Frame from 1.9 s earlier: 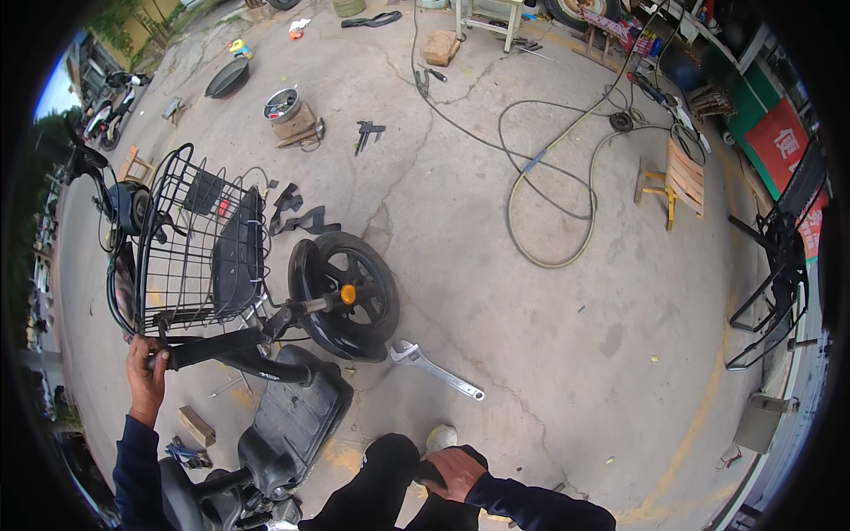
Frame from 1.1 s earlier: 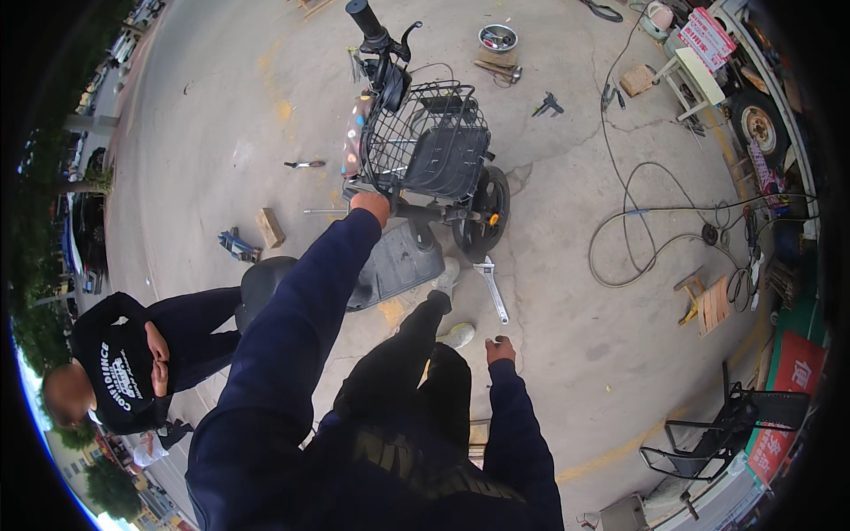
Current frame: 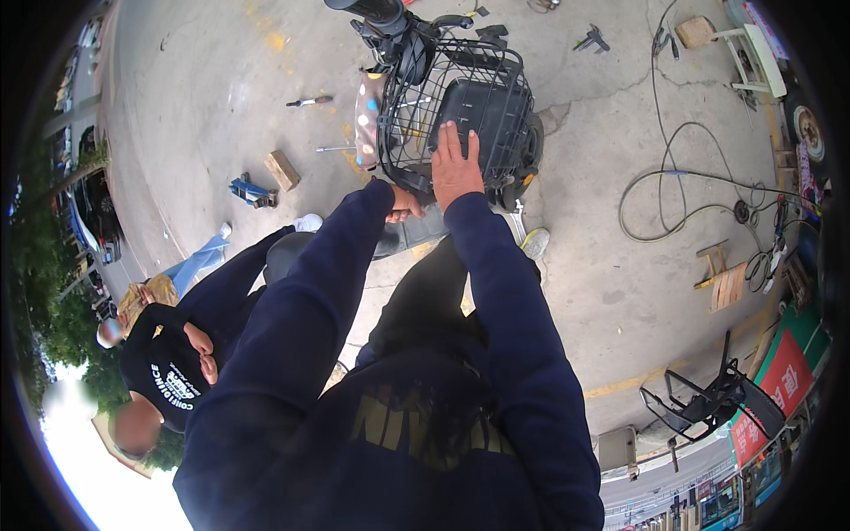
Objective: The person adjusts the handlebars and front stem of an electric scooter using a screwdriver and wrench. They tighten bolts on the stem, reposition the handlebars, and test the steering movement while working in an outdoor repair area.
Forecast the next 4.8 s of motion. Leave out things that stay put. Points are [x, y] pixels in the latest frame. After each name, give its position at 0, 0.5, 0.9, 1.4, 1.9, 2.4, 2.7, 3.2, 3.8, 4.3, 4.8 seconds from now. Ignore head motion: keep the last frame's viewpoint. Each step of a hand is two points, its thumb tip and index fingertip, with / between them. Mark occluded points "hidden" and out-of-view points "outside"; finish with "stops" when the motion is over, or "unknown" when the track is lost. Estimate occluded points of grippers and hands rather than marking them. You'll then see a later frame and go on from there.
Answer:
left hand: [425, 217]/[406, 211] [415, 221]/[399, 218] [422, 212]/[405, 218] [398, 211]/[385, 215] [494, 191]/[497, 179] [544, 138]/[533, 134] [703, 55]/[700, 53] [743, 66]/[736, 65] [769, 107]/[761, 99] [789, 151]/[783, 148] [805, 193]/[800, 196]
right hand: [439, 164]/[442, 143] [437, 163]/[442, 145] [438, 163]/[443, 147] [588, 234]/[592, 226] [628, 307]/[625, 311] [686, 264]/[679, 265] [718, 258]/[712, 256] [724, 261]/[719, 264] unknown

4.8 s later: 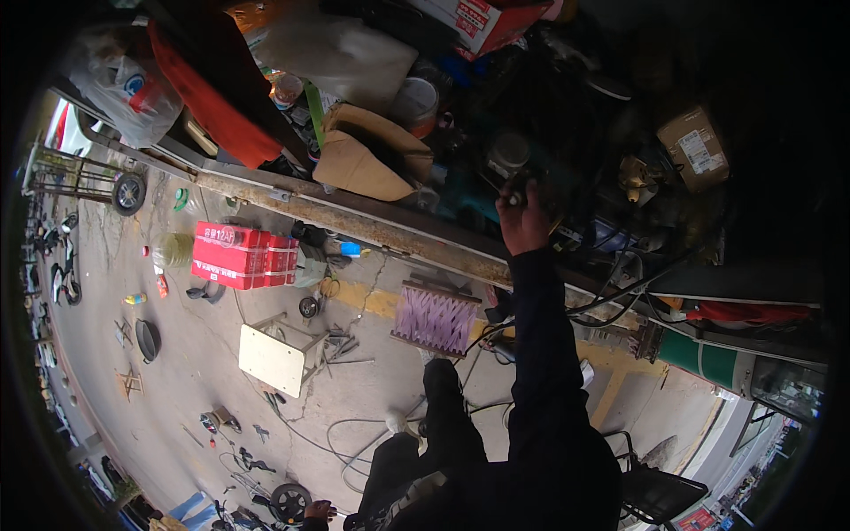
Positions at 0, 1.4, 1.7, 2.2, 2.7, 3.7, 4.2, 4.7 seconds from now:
long screwdriver with green and yellow handle: hidden [305, 523] outside outside outside outside outside outside
left hand: [326, 494]/[327, 496] outside outside outside outside outside outside [258, 527]/[251, 521]
right hand: [531, 190]/[524, 187] [302, 512]/[303, 503] [316, 523]/[312, 514] outside outside outside outside outside

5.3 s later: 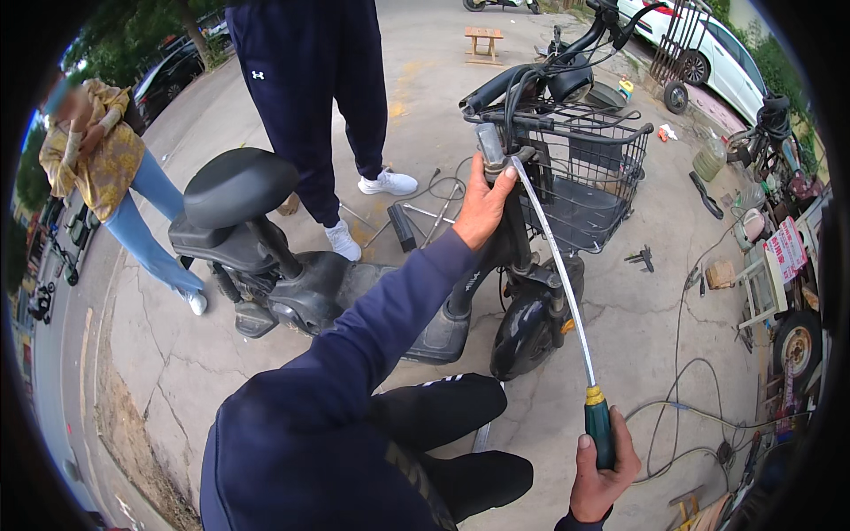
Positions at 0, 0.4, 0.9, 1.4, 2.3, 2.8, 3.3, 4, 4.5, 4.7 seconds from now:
long screwdriver with green and yellow handle: [576, 316] [587, 331] [602, 314] [666, 275] [588, 326] [605, 314] [660, 253] [558, 329] [538, 326] [538, 327]
left hand: [513, 169]/[508, 162] [522, 184]/[514, 164] [530, 188]/[520, 168] [530, 181]/[526, 166] [518, 196]/[510, 171] [516, 189]/[515, 164] [520, 182]/[522, 163] [513, 190]/[515, 163] [499, 186]/[511, 163] [538, 200]/[520, 163]
right hand: [587, 441]/[616, 413] [592, 474]/[631, 437] [633, 500]/[672, 443] [739, 479]/[805, 377] [595, 503]/[637, 461] [641, 485]/[677, 436] [754, 399]/[800, 347] [550, 457]/[590, 446] [513, 461]/[546, 441] [520, 468]/[558, 441]

